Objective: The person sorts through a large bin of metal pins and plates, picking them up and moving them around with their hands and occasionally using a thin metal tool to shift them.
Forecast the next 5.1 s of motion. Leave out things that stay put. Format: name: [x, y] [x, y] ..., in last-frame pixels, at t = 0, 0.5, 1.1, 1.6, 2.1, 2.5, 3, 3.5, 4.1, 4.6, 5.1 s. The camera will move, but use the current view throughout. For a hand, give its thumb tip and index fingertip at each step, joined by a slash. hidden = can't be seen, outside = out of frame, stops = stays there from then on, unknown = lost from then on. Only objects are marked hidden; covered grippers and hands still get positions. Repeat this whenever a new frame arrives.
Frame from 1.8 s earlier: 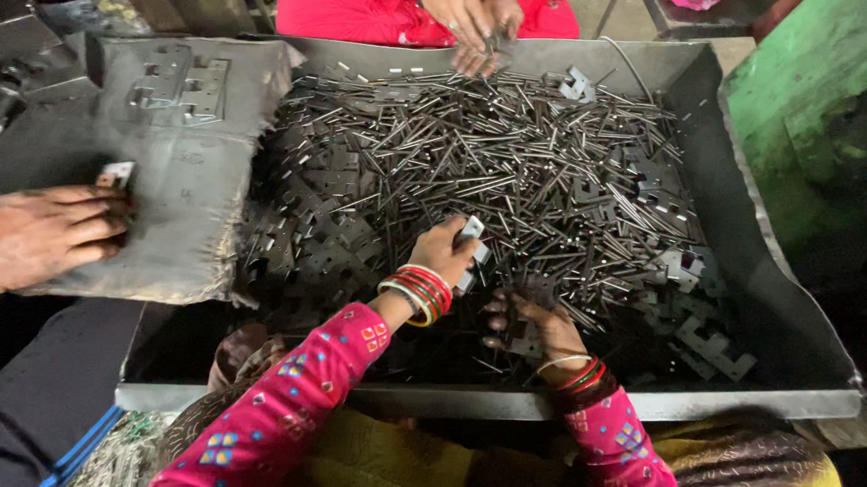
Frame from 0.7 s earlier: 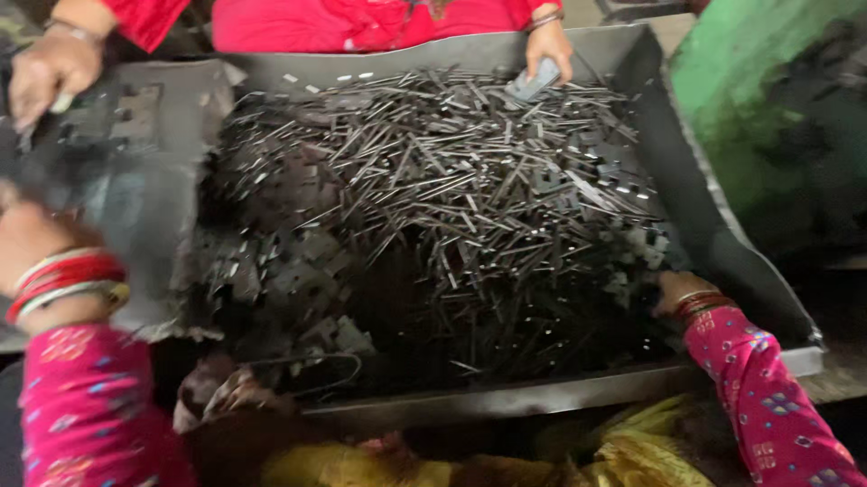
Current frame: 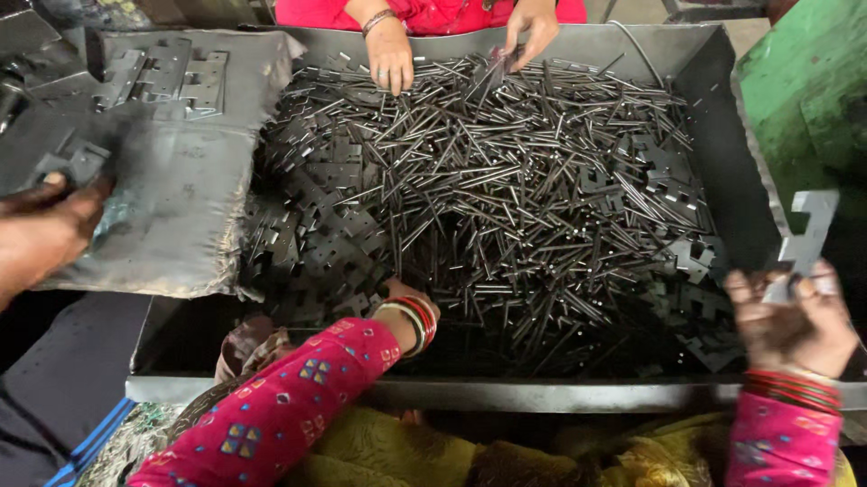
notched steel hinge leaf: [803, 243] [445, 320] [575, 305] [385, 176] [249, 193] [130, 207] [130, 207] [130, 207] hidden hidden hidden
notched steel hinge leaf: hidden hidden [470, 234] [395, 168] [268, 181] [160, 192] [160, 192] [160, 192] hidden hidden hidden
notched steel hinge leaf: hidden hidden hidden hidden hidden hidden [744, 249] [834, 353] [608, 309] [612, 318] [501, 241]
notched steel hinge leaf: hidden hidden hidden hidden hidden hidden hidden [478, 271] [485, 265] [528, 288] [510, 229]
left hand: [415, 329]/[420, 319] [399, 267]/[398, 256] [473, 220]/[481, 221] [379, 208]/[358, 213] [201, 149]/[183, 166] [424, 297]/[423, 294] [415, 309]/[418, 305] [468, 271]/[477, 261] [473, 267]/[479, 264] [539, 308]/[534, 294] [481, 257]/[484, 231]
right hand: [802, 285]/[793, 284] [441, 332]/[452, 317] [575, 277]/[560, 267] [565, 296]/[577, 270] [684, 298]/[702, 287] [716, 272]/[741, 263] [747, 284]/[762, 271] outside/[825, 314] [597, 325]/[601, 306] [601, 302]/[584, 293] [512, 349]/[513, 327]

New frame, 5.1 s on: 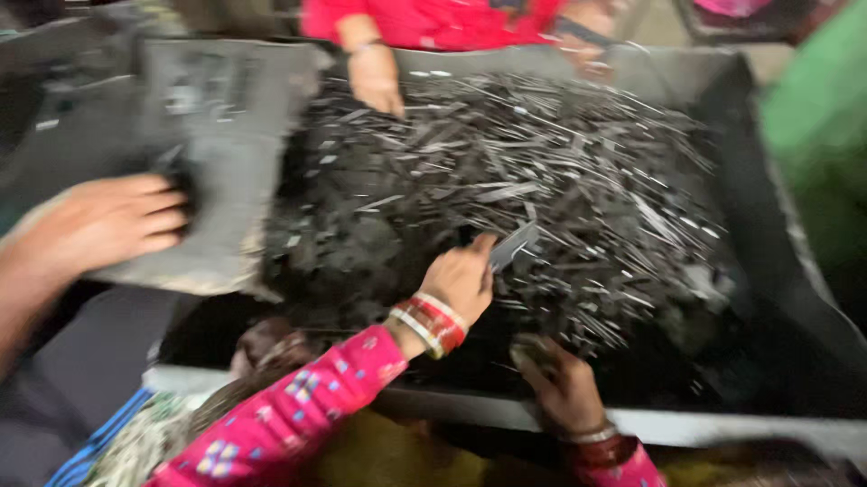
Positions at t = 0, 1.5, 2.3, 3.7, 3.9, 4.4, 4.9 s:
bent metal wire tongs: hidden hidden [389, 267] [515, 338] [514, 336] [609, 340] [531, 340]
notched steel hinge leaf: [507, 252] [190, 200] [190, 200] hidden hidden hidden hidden
notched steel hinge leaf: [516, 241] [207, 184] [207, 184] hidden hidden hidden hidden
left hand: [487, 268]/[491, 242] [398, 326]/[397, 322] [360, 186]/[341, 186] [416, 316]/[423, 323] [403, 318]/[409, 325] [502, 320]/[511, 331] [376, 322]/[383, 328]
right hand: [516, 361]/[518, 338] [500, 362]/[506, 345] [490, 364]/[506, 336] [466, 343]/[471, 289] [459, 328]/[460, 290] [537, 357]/[545, 321] [442, 354]/[456, 310]

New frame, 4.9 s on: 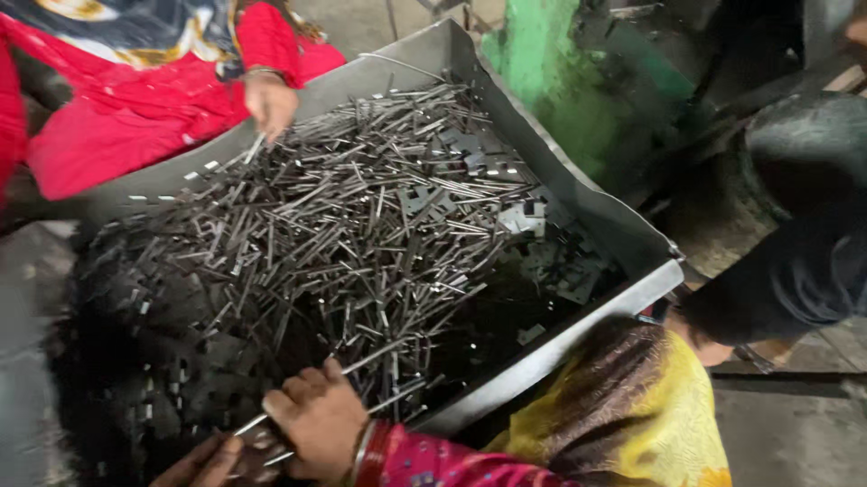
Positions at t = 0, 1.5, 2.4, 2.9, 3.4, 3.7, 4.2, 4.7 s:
bent metal wire tongs: [355, 388] [538, 131] [494, 187] [473, 275] [479, 221] [467, 266] [475, 226] [521, 165]
left hand: [232, 450]/[251, 445] [430, 387]/[416, 335] [427, 384]/[414, 337] stops
right hand: [291, 451]/[276, 404] [526, 89]/[559, 73] [483, 145]/[511, 140] [439, 227]/[465, 209] [456, 185]/[482, 173] [433, 235]/[455, 214] [452, 185]/[475, 177] [512, 117]/[542, 118]

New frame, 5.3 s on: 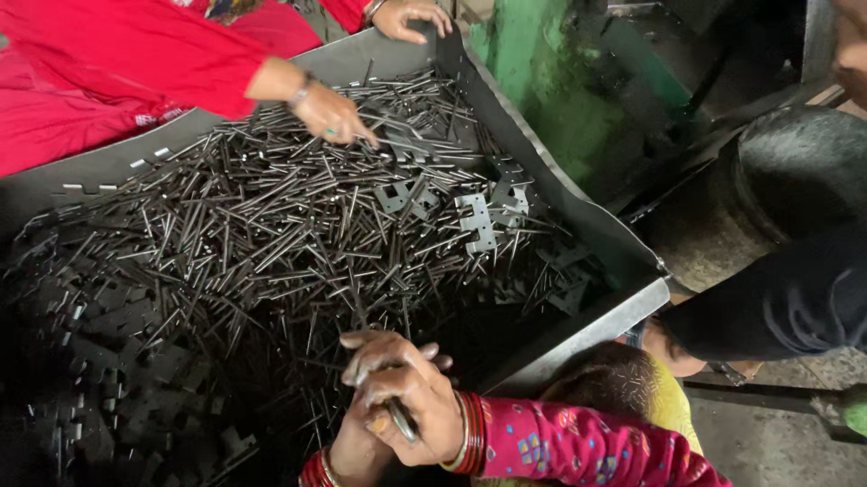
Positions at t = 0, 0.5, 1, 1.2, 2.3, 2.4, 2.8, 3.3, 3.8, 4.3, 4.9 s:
bent metal wire tongs: [373, 386] [357, 330] [460, 217] [469, 190] [399, 248] [439, 237] [438, 265] [348, 341] [390, 294] [384, 278] [440, 306]
left hand: [392, 377]/[422, 375] [379, 351]/[380, 297] [448, 244]/[437, 213] [468, 215]/[460, 202] [345, 280]/[364, 232] [407, 254]/[421, 219] [418, 294]/[427, 260] [249, 384]/[303, 338] [334, 316]/[357, 278] [304, 328]/[339, 272] [407, 328]/[422, 306]
right hand: [365, 435]/[366, 421] [457, 400]/[446, 383] [575, 254]/[591, 249] [580, 250]/[593, 251] [588, 251]/[603, 251] [589, 251]/[600, 252] [592, 250]/[604, 252] [595, 249]/[612, 248] [592, 252]/[603, 253] stops

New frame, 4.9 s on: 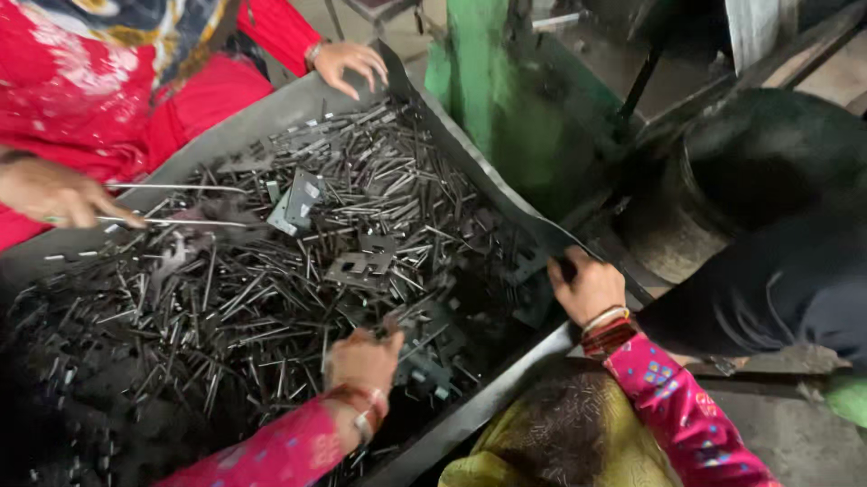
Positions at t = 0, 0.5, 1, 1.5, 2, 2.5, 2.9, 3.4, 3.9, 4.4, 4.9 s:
bent metal wire tongs: [406, 335] [284, 377] [397, 302] [501, 294] [500, 294] [498, 294] [497, 294] [513, 292] [509, 291] [506, 289] [502, 288]
left hand: [375, 362]/[389, 338] [201, 443]/[243, 385] [352, 339]/[365, 311] [498, 316]/[506, 289] [504, 314]/[508, 289] [515, 300]/[517, 286] [487, 293]/[491, 272] [505, 296]/[499, 282] [520, 326]/[500, 283] [503, 296]/[505, 269] [500, 330]/[493, 306]
right hand: [548, 269]/[562, 267] [551, 266]/[565, 266] [578, 247]/[575, 255] [581, 253]/[580, 259] [571, 253]/[573, 259] [569, 255]/[573, 268] [571, 252]/[574, 264] [575, 253]/[578, 263] [579, 247]/[572, 259] [590, 244]/[577, 255] [588, 246]/[577, 258]

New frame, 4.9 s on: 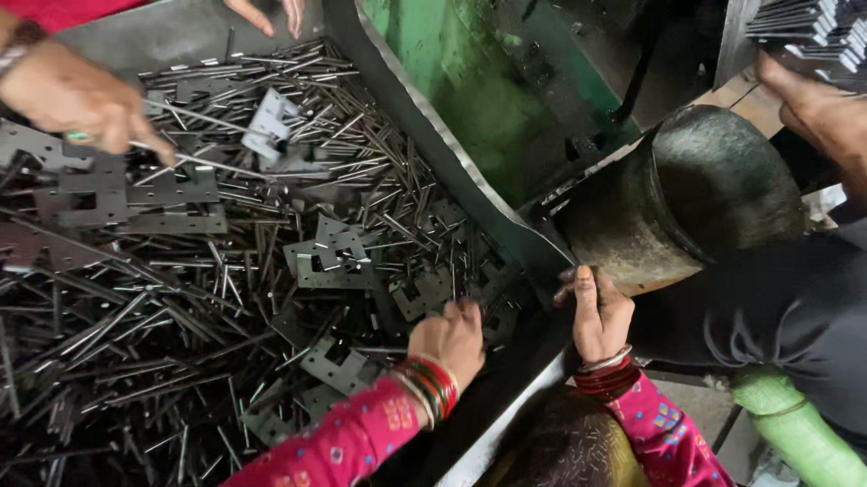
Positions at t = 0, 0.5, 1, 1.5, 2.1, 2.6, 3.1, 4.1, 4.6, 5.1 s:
bent metal wire tongs: [474, 300] [444, 309] [225, 450] [454, 278] [288, 356] [297, 318] [316, 277] [186, 413] [263, 425] [302, 428]
left hand: [470, 350]/[462, 320] [427, 320]/[438, 287] outside/[163, 438] [414, 281]/[443, 248] [223, 397]/[257, 342] [186, 406]/[224, 324] [299, 327]/[298, 268] outside/[90, 463] outside outside
right hand: [585, 268]/[567, 278] [570, 267]/[568, 277] [564, 275]/[566, 287] [560, 283]/[563, 292] [558, 285]/[563, 291] [554, 287]/[561, 285] [559, 291]/[566, 295] [556, 288]/[568, 285] [516, 307]/[536, 294] [307, 454]/[286, 432]

